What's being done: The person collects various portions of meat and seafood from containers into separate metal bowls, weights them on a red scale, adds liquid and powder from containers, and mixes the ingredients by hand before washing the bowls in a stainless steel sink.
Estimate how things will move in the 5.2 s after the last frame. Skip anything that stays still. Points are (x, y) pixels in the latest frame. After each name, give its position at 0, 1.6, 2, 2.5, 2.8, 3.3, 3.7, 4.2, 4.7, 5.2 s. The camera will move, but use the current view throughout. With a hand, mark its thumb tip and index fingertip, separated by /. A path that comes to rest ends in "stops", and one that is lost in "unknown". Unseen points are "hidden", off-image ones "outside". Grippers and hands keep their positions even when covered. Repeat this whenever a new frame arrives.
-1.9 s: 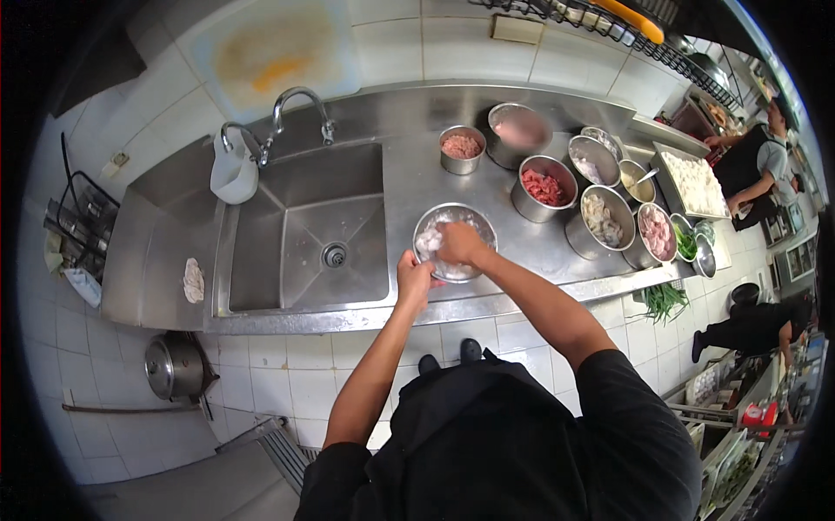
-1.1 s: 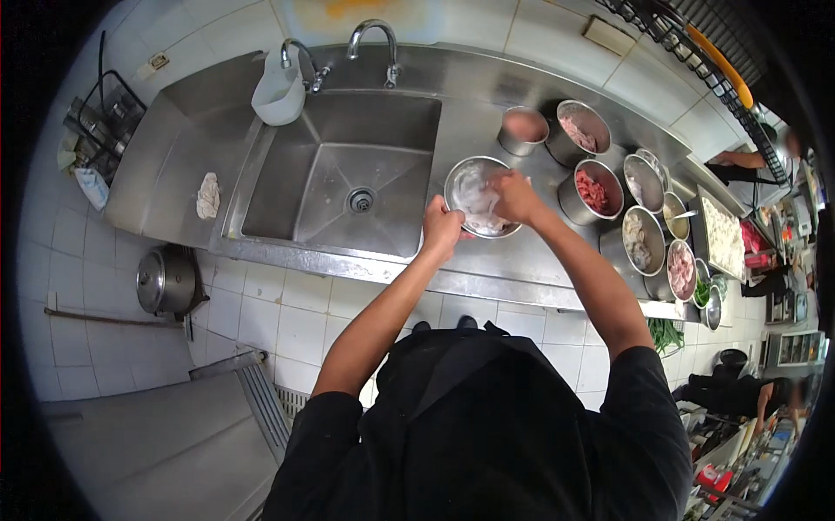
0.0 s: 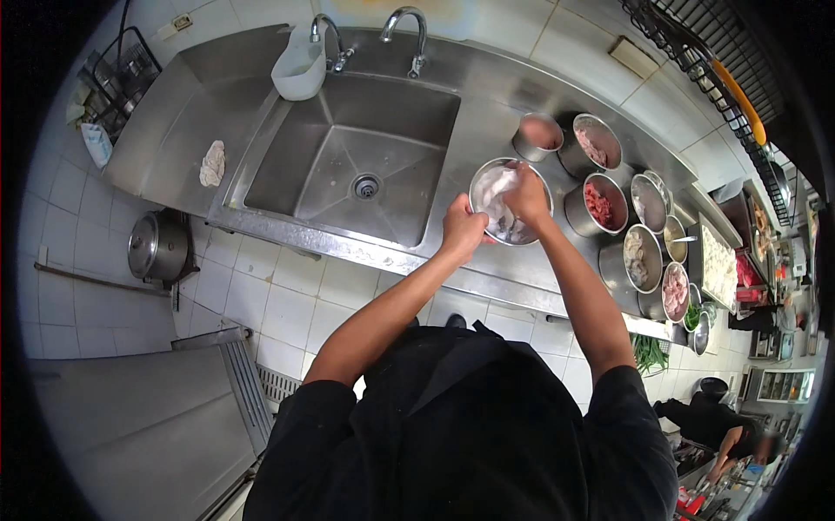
metal mixing bowl: (510, 201) (498, 184) (502, 193) (503, 185) (497, 192) (450, 174) (396, 184) (331, 233) (368, 420) outside
white coated seafood pieces: (497, 197) (486, 184) (492, 189) (490, 183) (489, 187) (446, 178) (394, 186) (320, 229) (348, 399) (439, 518)
left hand: (485, 218)/(477, 212) (474, 205)/(462, 200) (476, 210)/(467, 206) (474, 203)/(465, 196) (473, 207)/(461, 201) (431, 198)/(418, 194) (379, 212)/(367, 212) (333, 271)/(321, 276) (385, 431)/(382, 434) (466, 517)/outside
right hand: (513, 191)/(513, 170) (500, 185)/(497, 163) (505, 184)/(503, 163) (495, 197)/(493, 162) (510, 180)/(511, 154) (466, 184)/(457, 159) (408, 170)/(398, 150) (339, 244)/(313, 235) (348, 393)/(321, 403) (433, 516)/outside

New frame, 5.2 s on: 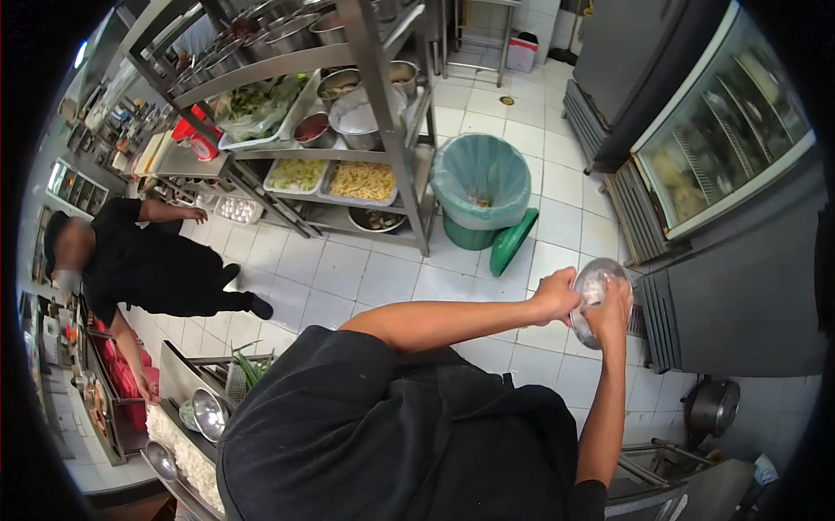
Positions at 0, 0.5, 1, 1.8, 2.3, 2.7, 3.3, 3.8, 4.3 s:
metal mixing bowl: (599, 302) (551, 242) (585, 258) (475, 200) (373, 217) (277, 226) (196, 231) (155, 249) (124, 265)
white coated seafood pieces: (594, 294) (557, 253) (578, 271) (482, 230) (381, 229) (291, 235) (212, 238) (171, 252) (139, 266)
left hand: (578, 303)/(573, 293) (536, 256)/(529, 243) (557, 270)/(551, 258) (463, 217)/(459, 210) (358, 239)/(355, 234) (291, 257)/(284, 259) (222, 251)/(217, 259) (174, 264)/(173, 271) (141, 278)/(140, 282)
right hand: (602, 302)/(609, 280) (570, 267)/(573, 247) (598, 272)/(602, 259) (483, 236)/(482, 211) (388, 208)/(377, 208) (299, 225)/(290, 217) (207, 223)/(200, 224) (149, 247)/(146, 249) (118, 252)/(118, 253)

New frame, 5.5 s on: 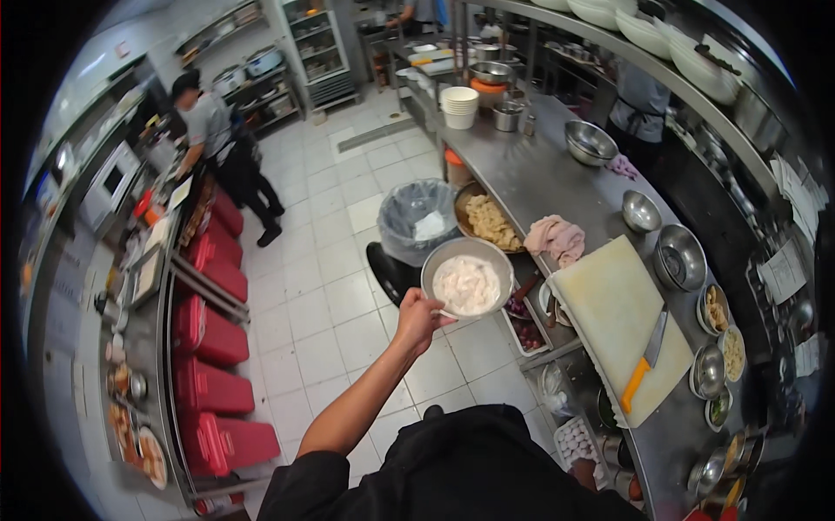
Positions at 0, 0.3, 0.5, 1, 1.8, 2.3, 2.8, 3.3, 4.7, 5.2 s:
metal mixing bowl: (467, 277) (521, 190) (542, 150) (544, 100) (572, 120) (565, 117) (565, 117) (565, 117) hidden hidden
white coated seafood pieces: (466, 284) (524, 192) (542, 151) (548, 102) hidden hidden hidden hidden hidden hidden
white bowl of fried rice: (732, 353) (732, 353) (732, 353) (732, 353) (732, 353) (732, 353) (732, 353) (732, 353) (716, 340) (722, 340)
left hand: (443, 302)/(433, 296) (499, 205)/(497, 201) (524, 161)/(527, 161) (553, 111)/(551, 110) (571, 113)/(573, 110) (673, 354)/(666, 364) (694, 456)/(679, 463) (620, 247)/(602, 252) (696, 333)/(694, 333) (699, 341)/(700, 330)
right hand: (571, 459)/(572, 464) (559, 456)/(556, 459) (552, 447)/(551, 449) (481, 463)/(479, 460) (399, 481)/(397, 478) outside outside outside outside outside

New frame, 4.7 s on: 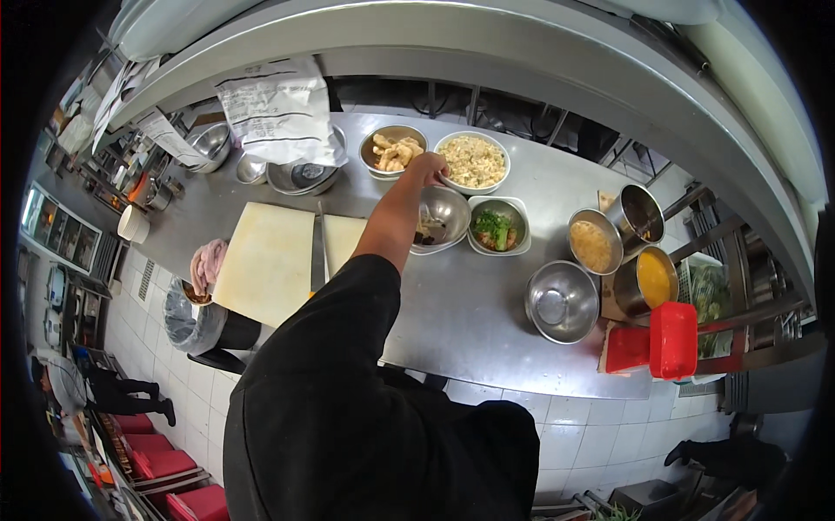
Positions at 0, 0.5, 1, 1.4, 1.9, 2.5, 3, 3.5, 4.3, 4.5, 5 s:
white bowl of fried rice: (471, 162) (474, 157) (439, 154) (191, 397) outside outside outside outside outside outside hidden
left hand: (451, 174)/(449, 175) (458, 179)/(452, 168) (405, 169)/(410, 169) (222, 372)/(222, 361) (197, 505)/(196, 500) outside outside outside (202, 484)/(207, 486) (207, 481)/(212, 483) (293, 508)/(295, 508)
right hand: (515, 456)/(511, 457) (517, 466)/(519, 466) (533, 449)/(533, 450) (514, 399)/(515, 402) (344, 359)/(345, 361) (237, 362)/(237, 362) (244, 391)/(245, 393) (356, 481)/(358, 486) (364, 504)/(365, 509) (369, 512)/(369, 516) outside

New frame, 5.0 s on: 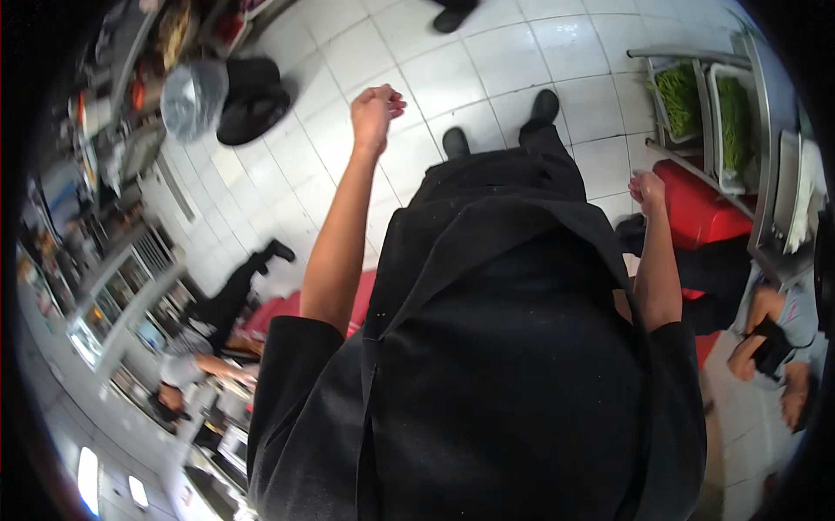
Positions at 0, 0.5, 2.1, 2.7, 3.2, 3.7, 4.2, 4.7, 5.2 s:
left hand: (388, 87)/(394, 93) outside unknown
right hand: (634, 168)/(634, 170) (655, 69)/(652, 71) unknown

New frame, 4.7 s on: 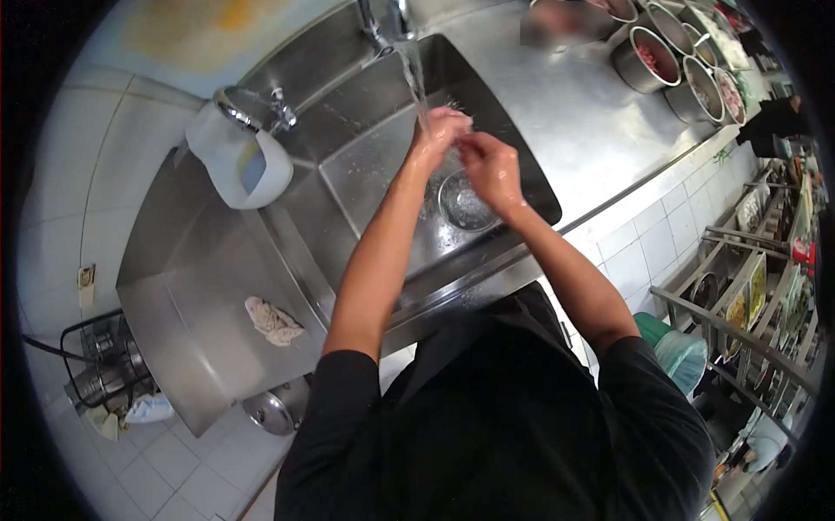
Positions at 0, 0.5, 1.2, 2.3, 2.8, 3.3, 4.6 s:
empty metal bowl: (467, 201) (465, 206) (432, 153) (428, 162) (436, 156) (456, 185) (442, 154)
left hand: (467, 120)/(466, 121) (451, 143)/(451, 141) (406, 184)/(399, 182) (393, 153)/(391, 139) (403, 170)/(392, 171) (439, 198)/(433, 196) (426, 105)/(409, 107)
right hand: (466, 154)/(460, 145) (467, 187)/(470, 181) (440, 125)/(442, 119) (420, 131)/(425, 126) (421, 108)/(419, 106) (454, 148)/(453, 140) (416, 117)/(424, 119)

